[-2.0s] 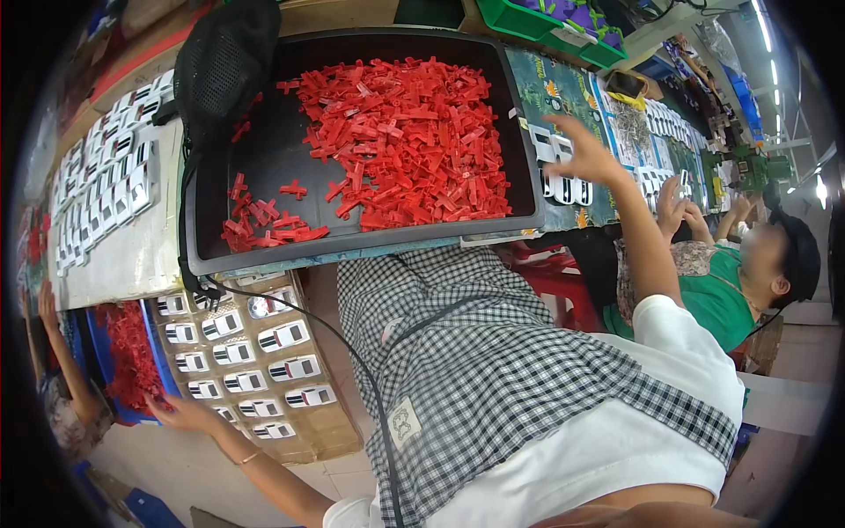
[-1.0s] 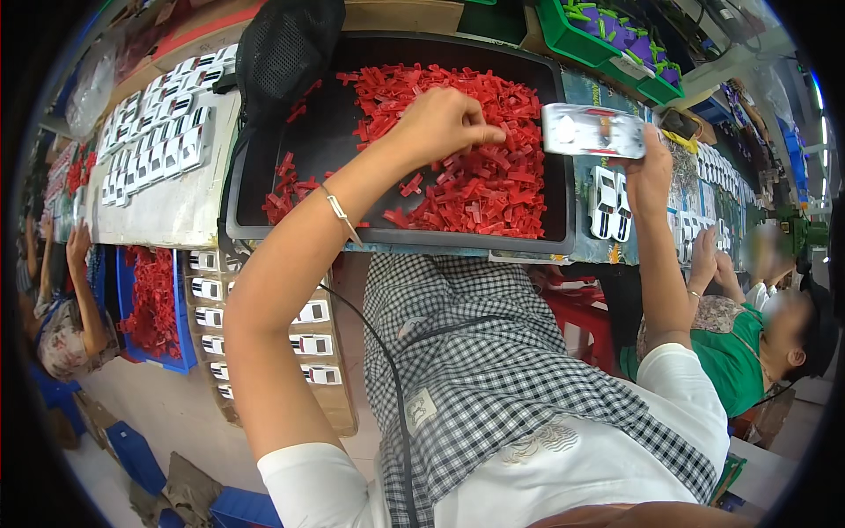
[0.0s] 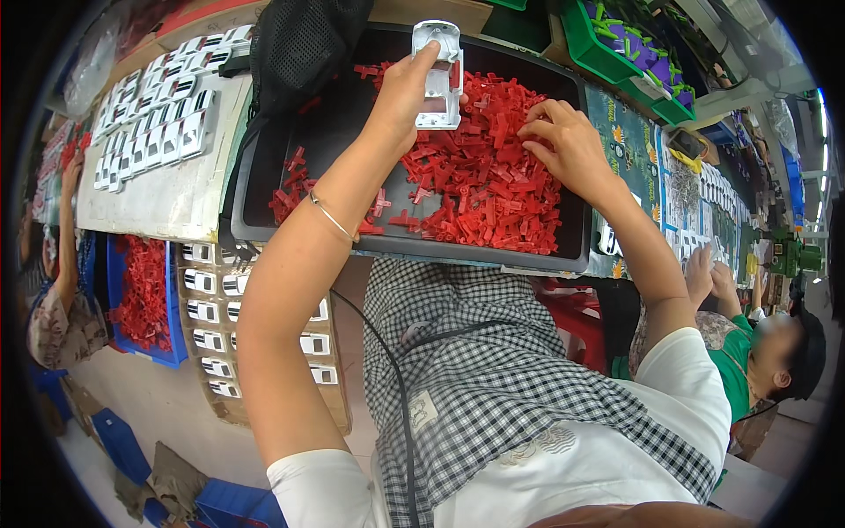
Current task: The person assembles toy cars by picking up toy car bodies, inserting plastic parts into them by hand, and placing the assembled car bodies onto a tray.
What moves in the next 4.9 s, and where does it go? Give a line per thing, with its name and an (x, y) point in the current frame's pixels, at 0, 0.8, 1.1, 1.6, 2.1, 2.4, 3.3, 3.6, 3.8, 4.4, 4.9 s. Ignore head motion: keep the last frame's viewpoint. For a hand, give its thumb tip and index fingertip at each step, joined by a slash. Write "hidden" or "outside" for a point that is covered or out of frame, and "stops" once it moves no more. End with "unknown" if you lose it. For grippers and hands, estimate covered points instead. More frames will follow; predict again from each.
white toy car body: (437, 75) (455, 95) (454, 50) (440, 79) (449, 98) (455, 98) (473, 105) (474, 105) (474, 105) (472, 104) (227, 266)
red cross-shaped plastic part: hidden (467, 98) (469, 83) (444, 92) (451, 87) (456, 84) (475, 91) (427, 112) (392, 131) (294, 194) (220, 257)
left hand: (436, 46)/(454, 62) (444, 50)/(472, 74) (470, 54)/(453, 36) (421, 42)/(453, 59) (431, 56)/(461, 75) (442, 57)/(467, 74) (472, 87)/(470, 97) (475, 86)/(468, 95) (475, 88)/(468, 96) (472, 88)/(468, 88) (226, 268)/(219, 249)
right hand: (529, 147)/(527, 135) (489, 101)/(490, 87) (472, 93)/(483, 87) (461, 102)/(449, 86) (465, 118)/(462, 110) (469, 94)/(470, 84) (478, 85)/(469, 63) (478, 84)/(471, 64) (477, 85)/(471, 64) (473, 85)/(469, 65) (588, 122)/(590, 93)

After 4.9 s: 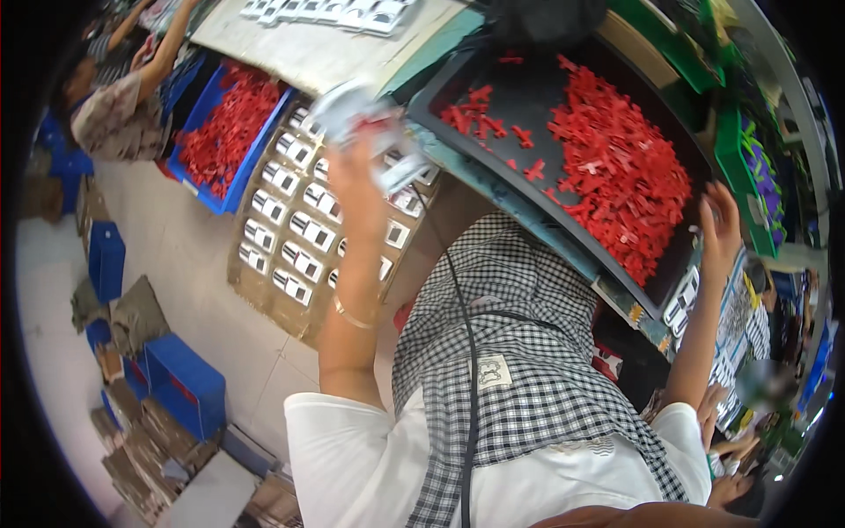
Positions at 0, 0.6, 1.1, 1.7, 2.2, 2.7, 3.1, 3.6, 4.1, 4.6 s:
white toy car body: (371, 136) (299, 108) hidden hidden hidden hidden hidden hidden hidden hidden
white toy car body: hidden (694, 294) (697, 291) (718, 308) (632, 144) (538, 75) (612, 123) (611, 126) stops
red cross-shaped plastic part: hidden hidden hidden hidden hidden (561, 105) (581, 122) (583, 118) (587, 112) (586, 110)
left hand: (373, 136)/(372, 118) (315, 100)/(289, 119) (322, 100)/(333, 90) (301, 119)/(275, 115) (623, 131)/(621, 116) (503, 39)/(531, 54) (580, 90)/(597, 102) (582, 95)/(595, 109) (581, 101)/(593, 110) (581, 105)/(593, 109)
right hand: (707, 206)/(717, 185) (686, 303)/(703, 287) (673, 321)/(694, 289) (720, 331)/(725, 320) (638, 110)/(626, 96) (571, 122)/(571, 108) (591, 141)/(595, 127) (588, 134)/(594, 127) (591, 131)/(594, 120) (591, 131)/(596, 120)

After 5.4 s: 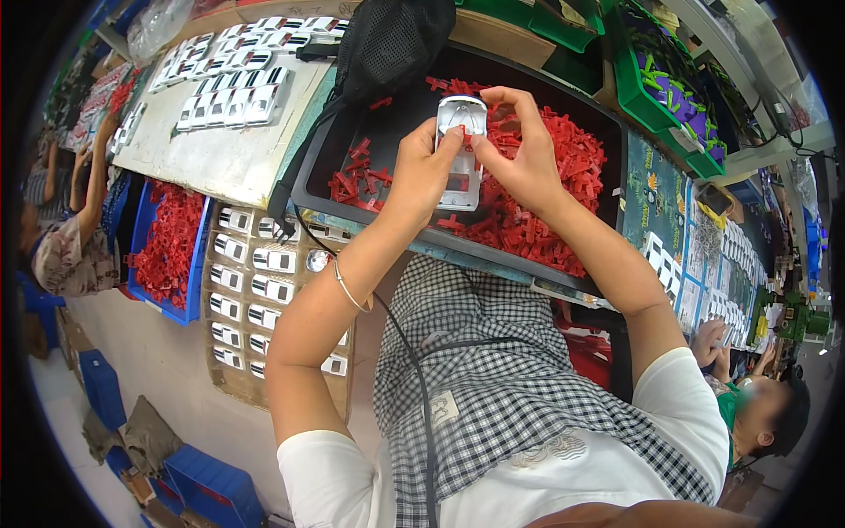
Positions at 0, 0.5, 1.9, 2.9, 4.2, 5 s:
white toy car body: (461, 153) (472, 152) (229, 106) (206, 102) stops
white toy car body: hidden hidden hidden (627, 253) (500, 70) (499, 87)
left hand: (460, 129)/(469, 133) (468, 139)/(467, 139) (237, 132)/(231, 105) (473, 198)/(510, 177) (485, 44)/(512, 60) (483, 54)/(509, 72)
right hand: (477, 138)/(484, 102) (475, 140)/(478, 126) (514, 146)/(509, 123) (608, 289)/(629, 244) (510, 252)/(503, 236) (526, 149)/(526, 142)

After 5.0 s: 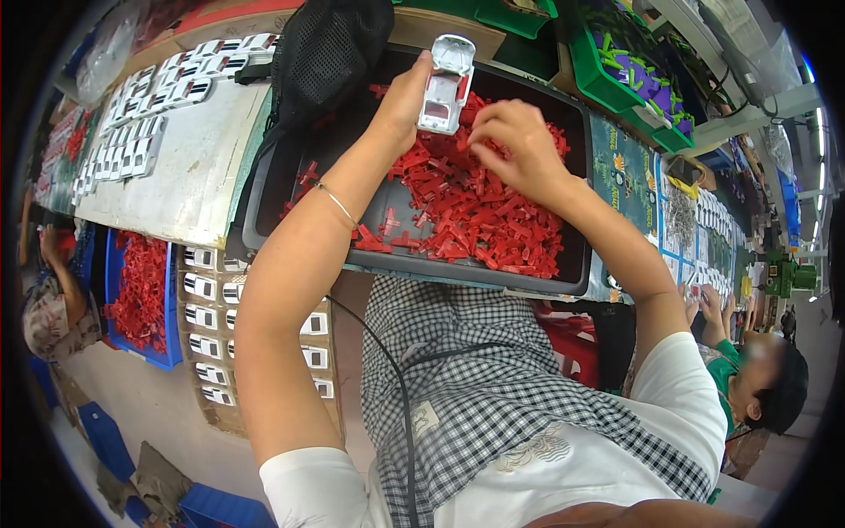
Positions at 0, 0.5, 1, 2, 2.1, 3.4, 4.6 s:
white toy car body: (446, 86) (467, 106) (465, 110) (466, 130) (467, 130) (150, 162) (165, 150)
red cross-shaped plastic part: (466, 143) (462, 103) (472, 95) (468, 115) (469, 115) hidden hidden
left hand: (426, 53)/(456, 68) (451, 75)/(475, 86) (468, 87)/(478, 93) (469, 115)/(463, 116) (469, 116)/(463, 116) (172, 125)/(148, 121) (475, 107)/(481, 87)
right hand: (481, 150)/(480, 142) (478, 113)/(477, 105) (479, 102)/(480, 86) (472, 110)/(474, 85) (472, 111)/(474, 85) (490, 97)/(489, 81) (596, 254)/(609, 227)

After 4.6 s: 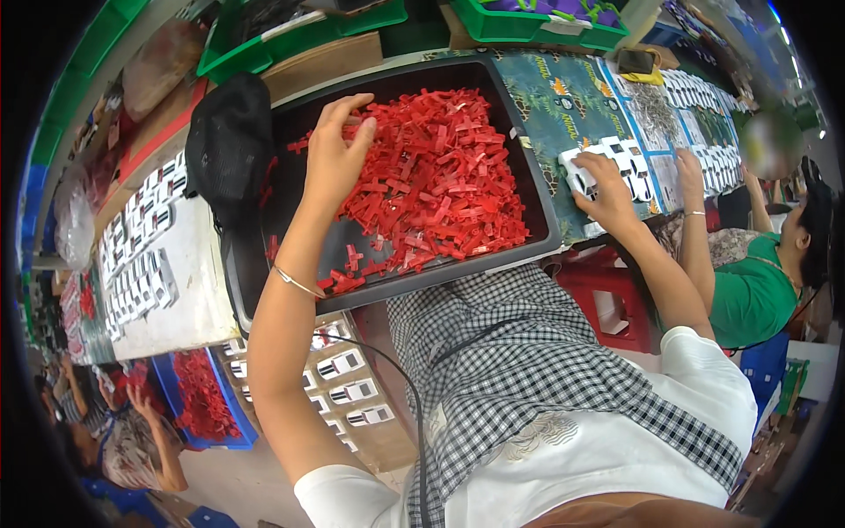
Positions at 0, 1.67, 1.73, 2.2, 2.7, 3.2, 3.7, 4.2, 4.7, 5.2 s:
white toy car body: (580, 178) (290, 130) (294, 132) (308, 136) (315, 138) (346, 150) (349, 142) (349, 137) (360, 140) (360, 144)
red cross-shaped plastic part: hidden hidden hidden hidden (350, 250) (359, 141) (351, 134) (359, 121) (368, 118) hidden
left hand: (374, 121)/(371, 98) (294, 92)/(296, 94) (296, 95)/(303, 95) (307, 97)/(315, 101) (314, 100)/(325, 97) (343, 109)/(359, 121) (335, 109)/(356, 112) (344, 109)/(361, 109) (365, 121)/(371, 113) (366, 125)/(365, 123)
right hand: (579, 191)/(579, 158) (425, 259)/(411, 254) (442, 234)/(423, 231) (422, 164)/(402, 157) (368, 246)/(358, 239) (371, 144)/(365, 137) (369, 135)/(366, 129) (369, 124)/(363, 114) (369, 112)/(361, 85) (368, 121)/(362, 96)

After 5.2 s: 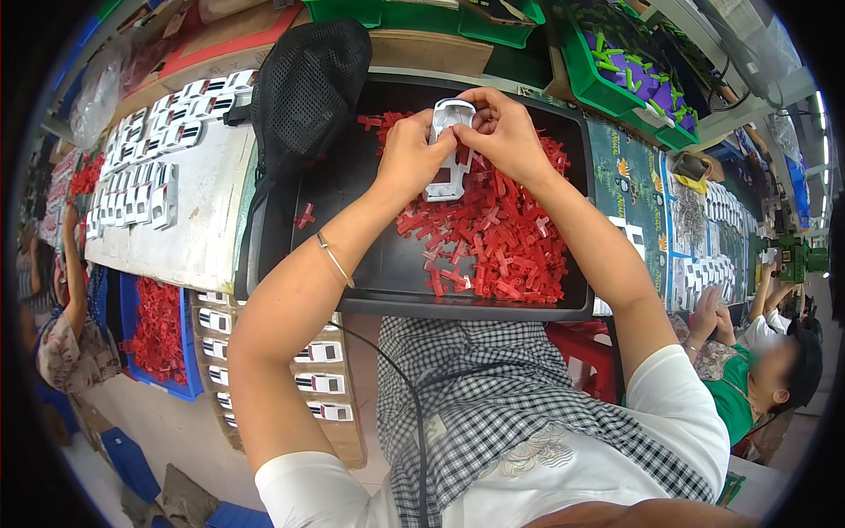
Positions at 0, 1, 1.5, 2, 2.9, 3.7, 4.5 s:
white toy car body: (449, 149) (455, 147) (459, 148) (466, 145) (161, 193) (164, 201) (164, 201)
white toy car body: hidden hidden hidden hidden hidden (597, 253) (626, 190)
left hand: (452, 132)/(448, 129) (454, 134)/(450, 131) (457, 131)/(452, 127) (483, 147)/(471, 117) (178, 192)/(159, 182) (299, 195)/(321, 172) (511, 145)/(507, 109)
right hand: (456, 129)/(459, 102) (460, 129)/(467, 101) (462, 129)/(466, 99) (493, 105)/(487, 76) (463, 145)/(456, 125) (606, 260)/(613, 205) (666, 212)/(660, 194)

